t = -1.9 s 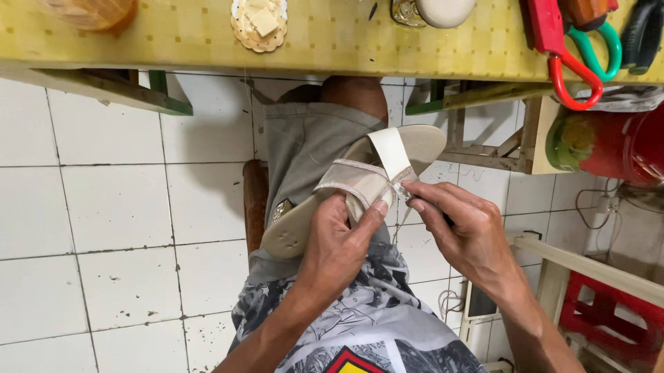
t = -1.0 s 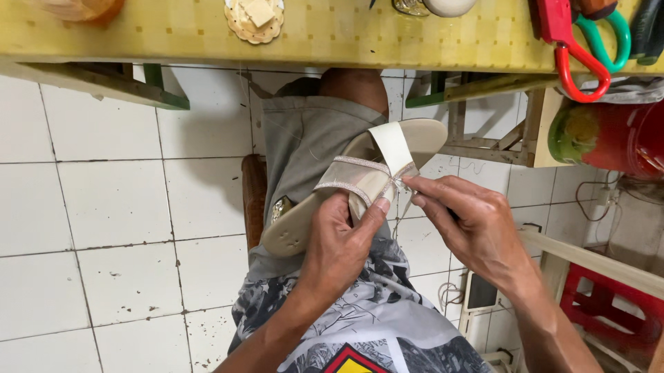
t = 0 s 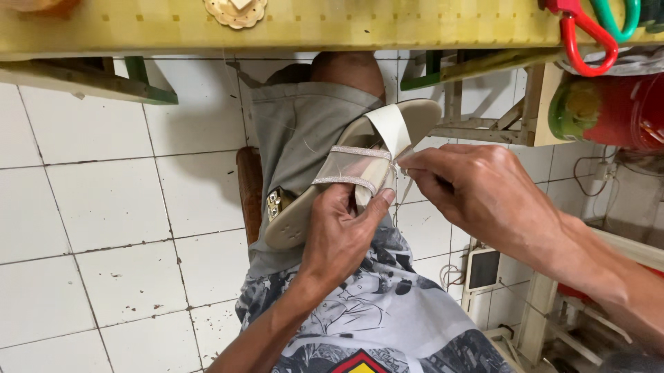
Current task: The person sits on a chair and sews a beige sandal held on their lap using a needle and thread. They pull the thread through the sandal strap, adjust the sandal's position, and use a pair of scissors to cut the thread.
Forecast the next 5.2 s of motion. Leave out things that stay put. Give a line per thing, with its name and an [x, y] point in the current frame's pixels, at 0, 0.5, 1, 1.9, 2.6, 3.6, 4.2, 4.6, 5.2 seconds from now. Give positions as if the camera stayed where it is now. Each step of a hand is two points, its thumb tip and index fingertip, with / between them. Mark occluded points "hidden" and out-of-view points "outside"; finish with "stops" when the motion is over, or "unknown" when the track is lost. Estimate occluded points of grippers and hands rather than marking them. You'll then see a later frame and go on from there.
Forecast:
beige sandal with white strap: [355, 170] [349, 169] [349, 170] [347, 169] [350, 169] [349, 183] [342, 190] [339, 187] [346, 186]
wooden-handled sewing awl: [436, 180] [432, 177] [419, 176] [419, 178] [417, 173] [420, 189] [414, 198] stops
flat off-white backing block: [369, 180] [361, 181] [360, 184] [357, 185] [358, 186] [350, 207] [317, 237] [307, 261] [316, 290]
left hand: [391, 191]/[396, 180] [385, 189]/[386, 163] [384, 192]/[384, 169] [380, 191]/[377, 200] [382, 193]/[379, 202] [360, 205]/[347, 217] [319, 247]/[292, 264] [319, 281]/[273, 267] [327, 191]/[312, 207]
right hand: [416, 171]/[404, 163] [408, 167]/[396, 163] [410, 170]/[399, 163] [405, 164]/[395, 162] [409, 161]/[406, 171] [399, 189]/[393, 181] [392, 199]/[390, 189] stops

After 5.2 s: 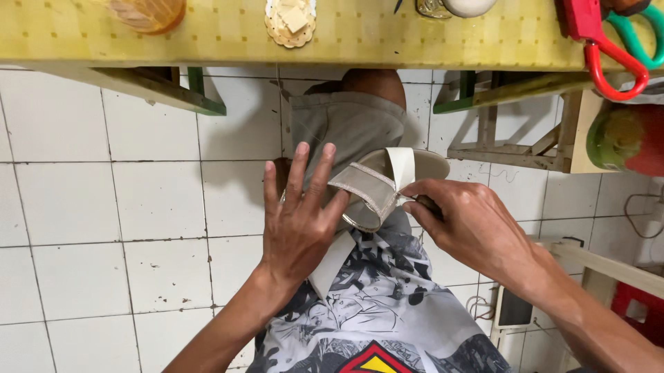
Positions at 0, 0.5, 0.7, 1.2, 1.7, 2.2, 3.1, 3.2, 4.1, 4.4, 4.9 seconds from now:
beige sandal with white strap: [367, 188] [382, 193] [361, 192] [371, 180] [388, 179] [383, 208] [361, 220] [363, 220] [363, 212] [358, 211] [356, 213]
wooden-handled sewing awl: [427, 205] [435, 204] [417, 184] [450, 183] [429, 164] [412, 236] [361, 211] [366, 211] [399, 182] [371, 177] [363, 178]
length of beige thread: hidden hidden hidden hidden [304, 126] [320, 172] [300, 152] [302, 151] [299, 155] stops
left hand: [350, 191]/[336, 204] [427, 194]/[373, 204] [359, 192]/[356, 161] [370, 176]/[361, 153] [350, 166]/[367, 158] [355, 215]/[371, 228] [329, 200]/[335, 205] [332, 201]/[338, 204] [341, 208]/[343, 218] [335, 202]/[337, 212] [333, 202]/[337, 211]
right hand: [408, 206]/[406, 194] [413, 196]/[438, 208] [398, 189]/[405, 181] [450, 117]/[433, 84] [406, 118]/[389, 137] [395, 160]/[391, 180] [386, 162]/[373, 170] [401, 167]/[381, 161] [399, 201]/[405, 196] [385, 202]/[394, 156] [393, 195]/[385, 184]

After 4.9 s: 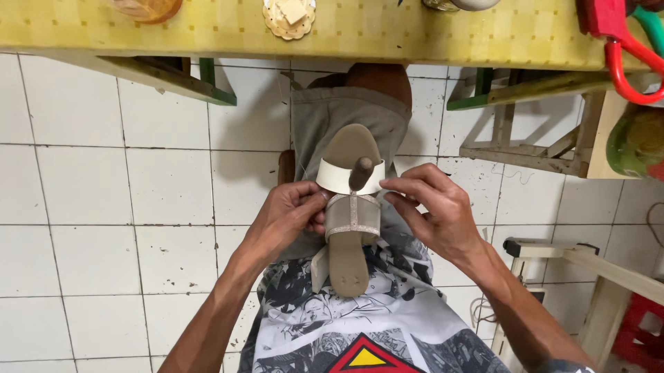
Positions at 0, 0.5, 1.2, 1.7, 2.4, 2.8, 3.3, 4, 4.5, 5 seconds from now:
beige sandal with white strap: [352, 209] [351, 208] [353, 208] [359, 207] [367, 215] [375, 212] [392, 206] [387, 223] [338, 204] [349, 217]
wooden-handled sewing awl: [361, 174] [378, 177] [358, 177] [390, 178] [429, 185] [433, 187] [453, 178] [453, 209] [355, 203] [367, 210]
length of beige thread: [296, 150] [293, 151] [305, 146] [408, 187] [319, 137] [323, 134] [320, 109] [340, 135] [306, 157] [321, 130]
left hand: [330, 197]/[334, 207] [334, 198]/[337, 210] [328, 196]/[330, 205] [336, 203]/[339, 213] [295, 204]/[299, 210] [373, 242]/[367, 222] [369, 227]/[365, 228] [348, 225]/[350, 233] [298, 223]/[303, 226] [305, 219]/[312, 222]
right hand: [391, 193]/[382, 181] [369, 199]/[379, 196] [391, 207]/[388, 179] [424, 188]/[421, 184] [453, 202]/[456, 193] [456, 205]/[458, 197] [476, 212]/[471, 207] [441, 260]/[434, 249] [333, 303]/[332, 294] [644, 92]/outside

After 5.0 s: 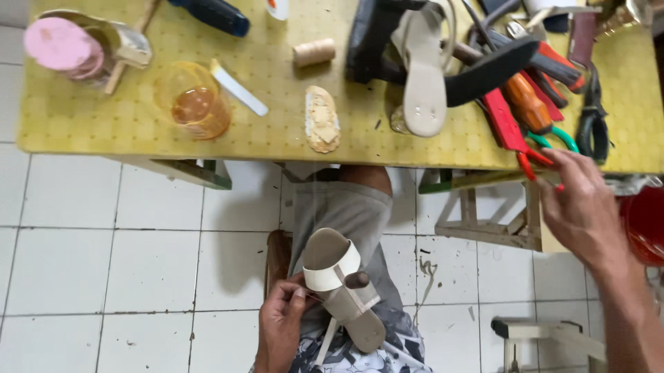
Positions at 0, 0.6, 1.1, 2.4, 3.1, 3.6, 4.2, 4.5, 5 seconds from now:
beige sandal with white strap: [340, 288] [338, 289] [334, 291] [331, 289] [334, 284] [331, 282] stops
red and green handled scissors: [534, 150] [569, 157] [569, 167] [367, 109] [573, 109] hidden hidden hidden hidden
length of beige thread: [314, 212] [315, 205] [313, 202] [312, 212] hidden hidden [302, 301] [301, 303] [285, 319]
left hand: [301, 291]/[307, 294] [297, 291]/[303, 295] [295, 293]/[303, 296] [291, 291]/[297, 297] [296, 292]/[303, 295] [295, 291]/[301, 289] [298, 306]/[303, 302] [296, 307]/[301, 307] [251, 333]/[263, 343]
right hand: [543, 183]/[546, 150] [576, 189]/[568, 178] [566, 193]/[533, 205] [334, 134]/[372, 128] [565, 105]/[575, 130] unknown

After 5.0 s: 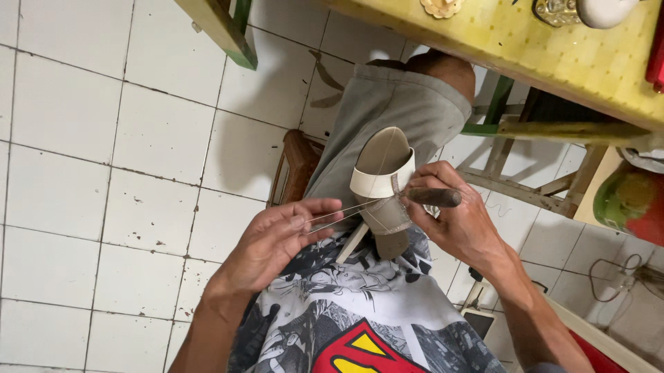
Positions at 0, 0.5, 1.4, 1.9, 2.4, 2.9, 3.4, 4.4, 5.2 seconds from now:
wooden-handled sewing awl: [431, 196] [429, 197] [407, 197] [408, 196] [410, 196] [433, 196] [429, 196] [425, 200] [439, 196]
length of beige thread: [337, 214] [280, 208] [329, 212] [358, 214] [359, 215] [344, 203] [354, 209] hidden hidden
left hand: [298, 218]/[307, 232] [162, 214]/[171, 196] [351, 222]/[347, 203] [340, 219]/[344, 217] [339, 212]/[344, 206] [329, 215]/[330, 212] [330, 217]/[329, 218] [372, 209]/[376, 201] [385, 203]/[392, 202]
right hand: [406, 198]/[406, 196] [403, 201]/[407, 190] [400, 213]/[408, 190] [410, 205]/[414, 193] [408, 208]/[414, 193] [452, 195]/[436, 174] [406, 216]/[401, 187] [415, 215]/[428, 204] [426, 207]/[422, 192]

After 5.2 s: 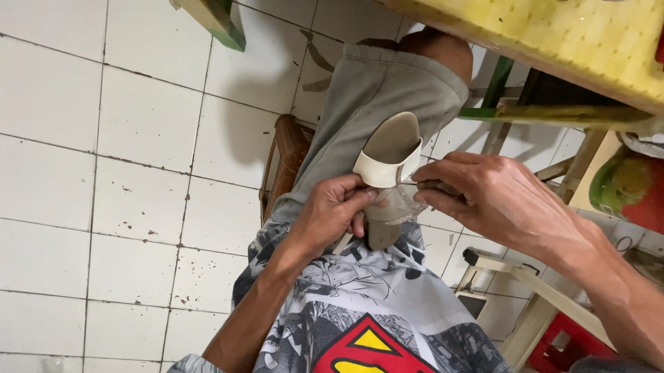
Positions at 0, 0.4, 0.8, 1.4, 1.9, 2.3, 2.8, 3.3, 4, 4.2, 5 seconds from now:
beige sandal with white strap: [389, 181] [390, 180] [391, 181] [392, 184] [424, 176] [425, 189] [421, 193] [412, 204] [418, 209] [415, 196] [423, 203]
wooden-handled sewing awl: [434, 186] [432, 185] [436, 185] [431, 196] [471, 166] [464, 209] [465, 209] [467, 215] [486, 214] [476, 194] [479, 217]
left hand: [377, 194]/[385, 193] [374, 189]/[385, 185] [333, 201]/[332, 189] [378, 217]/[356, 180] [380, 211]/[376, 204] [404, 215]/[388, 223] [419, 222]/[386, 224] [413, 214]/[390, 216] [422, 214]/[409, 197] [420, 210]/[394, 208] [396, 265]/[392, 259]
right hand: [420, 199]/[416, 182] [418, 196]/[416, 179] [419, 197]/[422, 180] [457, 175]/[431, 146] [455, 125]/[449, 113] [466, 151]/[460, 135] [472, 158]/[479, 133] [401, 176]/[409, 173] [406, 183]/[412, 189] [425, 160]/[419, 161] [481, 180]/[468, 161]

